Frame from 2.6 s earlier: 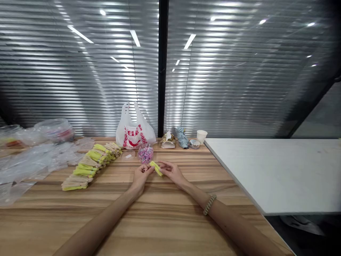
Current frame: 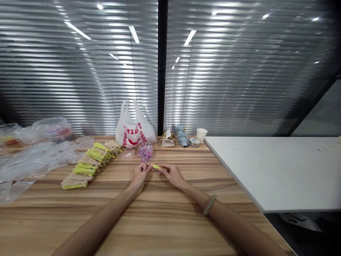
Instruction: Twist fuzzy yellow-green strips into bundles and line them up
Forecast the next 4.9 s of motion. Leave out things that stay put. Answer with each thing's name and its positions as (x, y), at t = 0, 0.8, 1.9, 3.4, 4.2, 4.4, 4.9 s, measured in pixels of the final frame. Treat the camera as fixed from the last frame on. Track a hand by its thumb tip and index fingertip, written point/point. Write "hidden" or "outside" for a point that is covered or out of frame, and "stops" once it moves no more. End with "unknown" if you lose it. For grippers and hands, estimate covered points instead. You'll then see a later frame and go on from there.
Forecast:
folded fuzzy yellow-green strip: (157, 167) (157, 168) (163, 164) (161, 165) (165, 165) (165, 165) (163, 168)
left hand: (153, 165)/(146, 172) (155, 167)/(147, 172) (153, 165)/(156, 163) stops
right hand: (160, 169)/(155, 166) (158, 171)/(153, 170) (161, 164)/(159, 166) (160, 167)/(157, 166) (164, 162)/(160, 164) (165, 162)/(160, 164) (163, 165)/(157, 168)

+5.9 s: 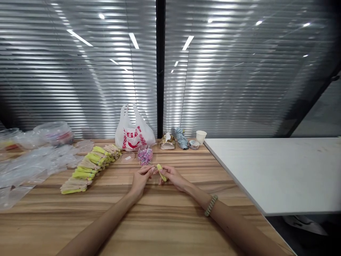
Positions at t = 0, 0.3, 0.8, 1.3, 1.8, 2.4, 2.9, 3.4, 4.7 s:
folded fuzzy yellow-green strip: (161, 171) (163, 170) (159, 169) (157, 170) (157, 172) (161, 166) (163, 165) (163, 164) (158, 172)
small pink-purple elastic band: (154, 170) (155, 169) (155, 170) (156, 170) (159, 174) (161, 169) (162, 170) (162, 169) hidden
left hand: (155, 170)/(156, 167) (156, 170)/(157, 166) (156, 171)/(156, 166) (158, 173)/(158, 167) (160, 175)/(161, 170) (160, 172)/(164, 172) (162, 176)/(166, 175) (160, 173)/(163, 175) (157, 172)/(159, 170)
right hand: (160, 170)/(155, 172) (162, 168)/(156, 169) (160, 170)/(156, 173) (161, 173)/(155, 173) (162, 174)/(156, 173) (164, 168)/(160, 167) (165, 166)/(161, 168) (165, 165)/(162, 167) (163, 174)/(159, 174)

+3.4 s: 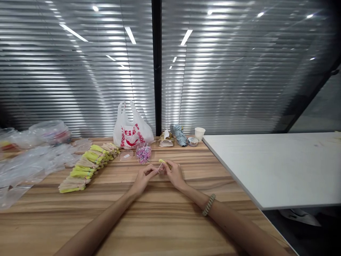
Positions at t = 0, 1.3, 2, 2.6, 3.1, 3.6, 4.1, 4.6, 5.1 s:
folded fuzzy yellow-green strip: (162, 162) (157, 170) (157, 169) (157, 167) (157, 169) stops
left hand: (158, 171)/(161, 173) (155, 170)/(157, 168) (158, 171)/(156, 169) (154, 170)/(153, 162) (156, 172)/(154, 163) (158, 172)/(157, 165) (157, 171)/(157, 169) (155, 168)/(154, 168) (154, 167)/(152, 169)
right hand: (163, 163)/(160, 165) (162, 172)/(158, 172) (160, 171)/(158, 171) (161, 169)/(157, 168) (160, 169)/(156, 170) (159, 169)/(155, 169) (158, 172)/(153, 172) (159, 172)/(156, 170) (158, 173)/(156, 173)

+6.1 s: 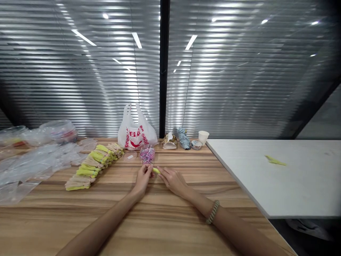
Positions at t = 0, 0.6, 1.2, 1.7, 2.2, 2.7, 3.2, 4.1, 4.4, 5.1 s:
left hand: (153, 165)/(153, 168) (153, 165)/(153, 168) (156, 167)/(154, 167) (157, 167)/(156, 168) (157, 167)/(158, 175) (155, 166)/(157, 173) (152, 165)/(155, 167) (158, 169)/(155, 170) stops
right hand: (160, 175)/(156, 168) (164, 176)/(156, 169) (160, 176)/(156, 172) (162, 175)/(156, 167) (162, 175)/(156, 167) (160, 176)/(155, 167) (159, 177)/(153, 168) (157, 180)/(161, 176) (159, 177)/(158, 174) (161, 174)/(160, 172)

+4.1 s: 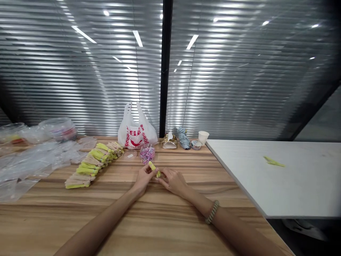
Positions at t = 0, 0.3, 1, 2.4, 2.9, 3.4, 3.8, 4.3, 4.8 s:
right hand: (158, 180)/(162, 177) (160, 177)/(159, 174) (162, 174)/(160, 172) (162, 176)/(159, 175) (162, 177)/(156, 177) (161, 176)/(161, 176) (160, 177)/(162, 177) (162, 176)/(163, 178) (163, 174)/(164, 177)

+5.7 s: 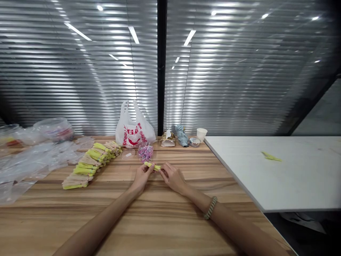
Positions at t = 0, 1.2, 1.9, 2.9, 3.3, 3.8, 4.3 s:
right hand: (160, 171)/(161, 173) (161, 169)/(159, 166) (161, 170)/(157, 171) (161, 170)/(157, 172) (161, 171)/(157, 173) stops

